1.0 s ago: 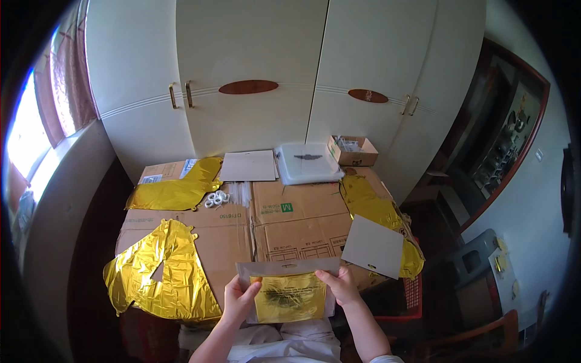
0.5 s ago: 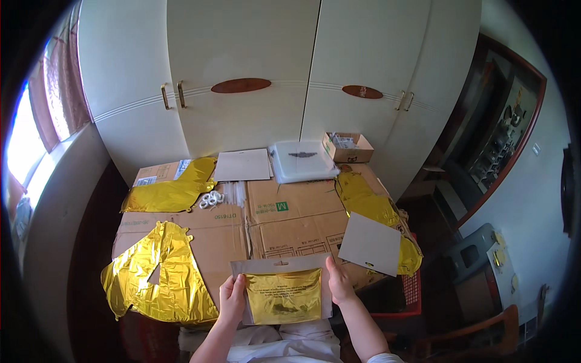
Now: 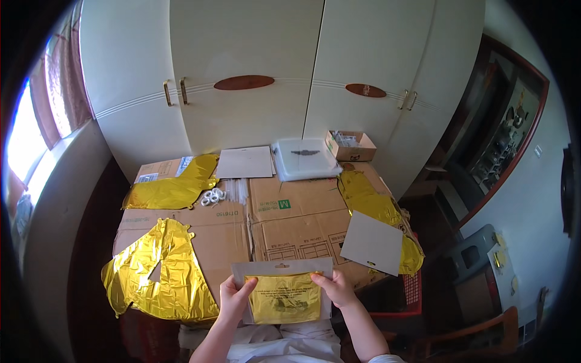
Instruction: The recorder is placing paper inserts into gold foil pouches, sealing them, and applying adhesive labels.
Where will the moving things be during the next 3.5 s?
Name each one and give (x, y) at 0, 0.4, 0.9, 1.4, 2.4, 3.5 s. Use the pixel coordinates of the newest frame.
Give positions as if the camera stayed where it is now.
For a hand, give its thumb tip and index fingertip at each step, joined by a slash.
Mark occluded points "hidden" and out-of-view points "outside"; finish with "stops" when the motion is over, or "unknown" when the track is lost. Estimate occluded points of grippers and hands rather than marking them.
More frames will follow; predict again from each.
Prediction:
clear pouch with gold foil and card insert: (284, 292) (296, 307) (297, 311) (301, 321) (293, 271) (289, 270)
left hand: (250, 277)/(254, 277) (275, 300)/(273, 299) (298, 314)/(297, 307) (288, 306)/(289, 302) (269, 272)/(259, 248) (299, 286)/(282, 262)
right hand: (312, 276)/(307, 273) (338, 285)/(347, 268) (309, 316)/(313, 312) (323, 315)/(327, 309) (319, 268)/(319, 255) (301, 273)/(299, 256)

